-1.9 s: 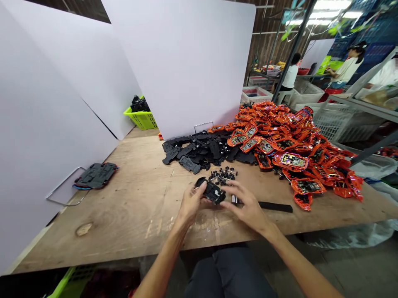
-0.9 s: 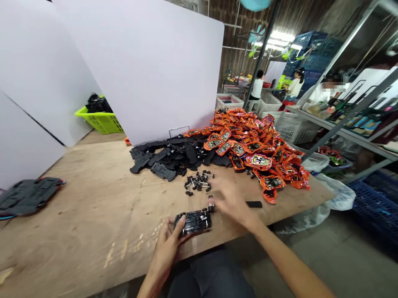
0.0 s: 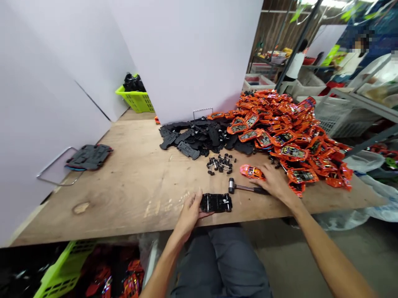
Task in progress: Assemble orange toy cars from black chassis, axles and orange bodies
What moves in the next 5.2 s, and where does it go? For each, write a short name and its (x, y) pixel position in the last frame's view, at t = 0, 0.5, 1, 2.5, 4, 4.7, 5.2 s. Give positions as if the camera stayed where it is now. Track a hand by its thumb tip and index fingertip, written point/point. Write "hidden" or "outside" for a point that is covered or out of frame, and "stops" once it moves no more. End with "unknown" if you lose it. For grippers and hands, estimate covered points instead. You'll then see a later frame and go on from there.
black-handled mallet: (250, 189) (250, 189) (250, 189) (250, 189) (250, 189) (257, 200) (256, 202)
black car chassis: (216, 203) (211, 209) (211, 210) (232, 202) (234, 198) (220, 229) (219, 229)
orange car body: (252, 172) (212, 200) (211, 202) (232, 207) (235, 203) (213, 240) (212, 239)
left hand: (203, 189)/(206, 199) (212, 195)/(203, 199) (210, 200)/(202, 199) (227, 208)/(226, 205) (231, 218)/(230, 201) (218, 233)/(228, 225) (216, 231)/(227, 224)
right hand: (249, 178)/(251, 168) (217, 212)/(212, 193) (218, 214)/(215, 192) (229, 206)/(231, 200) (228, 202)/(226, 199) (250, 202)/(235, 195) (250, 205)/(234, 199)

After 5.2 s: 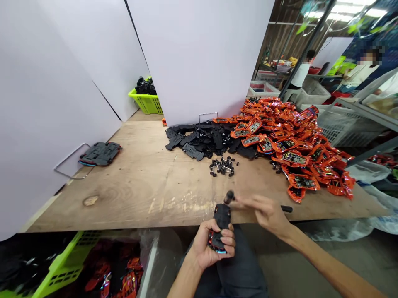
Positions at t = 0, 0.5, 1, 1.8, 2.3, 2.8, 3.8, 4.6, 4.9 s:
black-handled mallet: (256, 204) (261, 200) (260, 187) stops
black car chassis: (220, 227) (220, 226) (213, 207) (219, 207) (215, 202) (108, 165) (110, 153) stops
orange car body: (213, 236) (213, 236) (217, 200) (219, 203) (215, 196) (112, 161) (112, 153) stops
black car chassis: hidden hidden hidden hidden hidden hidden (194, 162) (211, 187) (210, 190)
left hand: (217, 229)/(228, 223) (219, 228)/(227, 224) (222, 204)/(217, 194) (229, 211)/(228, 200) (210, 211)/(205, 198) (96, 158)/(84, 164) (191, 155)/(190, 155) (207, 184)/(201, 186) (205, 185)/(199, 185)
right hand: (251, 206)/(235, 200) (254, 201)/(241, 196) (228, 213)/(228, 203) (232, 207)/(231, 200) (231, 200)/(228, 191) (243, 193)/(241, 189) (236, 163)/(235, 166) (200, 197)/(202, 177) (260, 184)/(259, 172)

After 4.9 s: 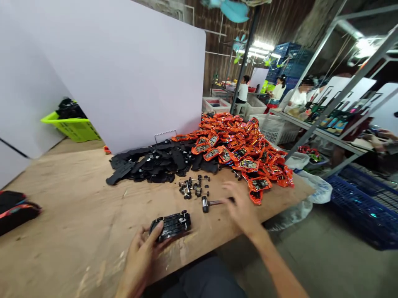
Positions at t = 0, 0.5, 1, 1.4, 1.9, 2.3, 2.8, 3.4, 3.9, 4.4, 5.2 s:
black car chassis: (172, 226) (176, 232) (173, 243) (181, 253) (177, 252) (186, 237) (187, 241) (194, 238) (188, 239) (181, 233) (196, 226)
orange car body: (259, 184) (238, 190) (210, 223) (182, 243) (176, 242) (187, 243) (188, 246) (194, 245) (190, 230) (182, 238) (195, 232)
axle with black wheels: (185, 220) (189, 227) (185, 237) hidden hidden hidden hidden hidden hidden hidden hidden
left hand: (165, 222)/(158, 225) (170, 229)/(163, 229) (165, 237)/(161, 238) (167, 234)/(174, 238) (174, 237)/(168, 244) (183, 252)/(179, 246) (188, 257)/(190, 243) (197, 246)/(191, 247) (196, 238)/(187, 227) (186, 235)/(184, 234) (190, 248)/(192, 232)
right hand: (223, 201)/(220, 188) (244, 192)/(238, 183) (210, 232)/(207, 213) (188, 255)/(179, 232) (181, 263)/(176, 233) (193, 243)/(195, 231) (192, 246)/(192, 239) (194, 245)/(198, 233) (196, 244)/(201, 219) (195, 234)/(186, 230) (194, 235)/(191, 230)

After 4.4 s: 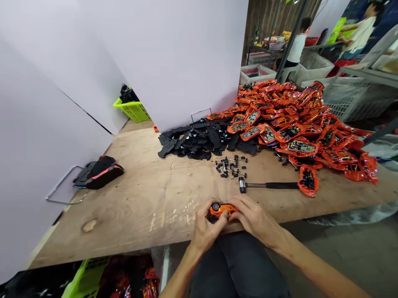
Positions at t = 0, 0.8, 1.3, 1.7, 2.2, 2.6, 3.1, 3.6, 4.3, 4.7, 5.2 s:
black-handled mallet: (267, 185) (267, 185) (267, 190) (265, 205) (265, 202) (273, 208) (273, 190) stops
black car chassis: (221, 206) (236, 204) (231, 244) (227, 237) (227, 237) (225, 237) (220, 221) (226, 209) (220, 211) (211, 208) (169, 190)
orange car body: (223, 211) (235, 210) (222, 259) (219, 252) (218, 250) (216, 249) (224, 213) (226, 213) (226, 198) (216, 204) (174, 186)
left hand: (227, 210)/(224, 208) (231, 222)/(232, 208) (231, 252)/(242, 243) (224, 242)/(236, 231) (222, 242)/(235, 233) (223, 240)/(235, 233) (228, 223)/(222, 206) (233, 216)/(232, 206) (230, 219)/(228, 211) (209, 198)/(218, 204) (171, 190)/(165, 190)
right hand: (235, 210)/(226, 205) (233, 211)/(231, 206) (256, 188)/(256, 188) (256, 208)/(240, 200) (257, 209)/(237, 205) (261, 207)/(246, 201) (239, 225)/(239, 210) (238, 212)/(236, 206) (243, 205)/(236, 183) (253, 191)/(249, 185) (255, 195)/(251, 188)

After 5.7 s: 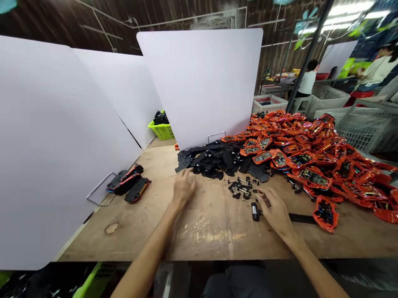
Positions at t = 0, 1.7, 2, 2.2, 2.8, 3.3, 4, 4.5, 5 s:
black car chassis: hidden (228, 218) (230, 220) (234, 222) (226, 221) (225, 222) (223, 225) (225, 226) (222, 234)
orange car body: (325, 213) (325, 213) (325, 213) (325, 213) (324, 208) (298, 184) (284, 176) (269, 196) (223, 225)
axle with black wheels: hidden (246, 190) (224, 213) (228, 217) (219, 216) (217, 219) (214, 221) (216, 224) hidden
left hand: (192, 178)/(193, 169) (225, 212)/(219, 208) (225, 214)/(222, 211) (229, 219)/(225, 218) (225, 218)/(216, 214) (222, 217)/(215, 216) (219, 218)/(214, 219) (214, 214)/(216, 221) (217, 218)/(214, 223)
right hand: (259, 196)/(255, 191) (246, 203)/(245, 197) (228, 228)/(222, 203) (228, 233)/(222, 207) (338, 216)/(327, 209) (310, 185)/(300, 183) (289, 172)/(284, 174) (268, 202)/(270, 192) (226, 236)/(219, 219)

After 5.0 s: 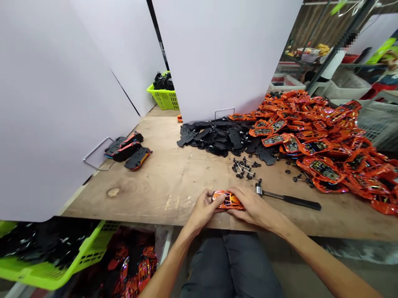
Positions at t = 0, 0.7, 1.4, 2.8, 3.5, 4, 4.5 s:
black-handled mallet: (286, 198) (286, 198) (286, 198) (286, 198) (284, 213) (277, 228) (286, 216)
black car chassis: (226, 208) (231, 196) (246, 206) (252, 206) (240, 237) (237, 234) (237, 235)
orange car body: (227, 200) (231, 202) (247, 211) (252, 211) (232, 249) stops
left hand: (224, 194)/(218, 197) (227, 206)/(221, 199) (245, 223)/(239, 213) (252, 226)/(249, 215) (239, 239)/(248, 238) (236, 238)/(245, 236) (236, 235)/(246, 235)
right hand: (229, 210)/(223, 194) (238, 207)/(237, 196) (243, 213)/(243, 206) (248, 212)/(246, 208) (275, 213)/(265, 206) (274, 223)/(253, 215) (276, 219)/(256, 210)

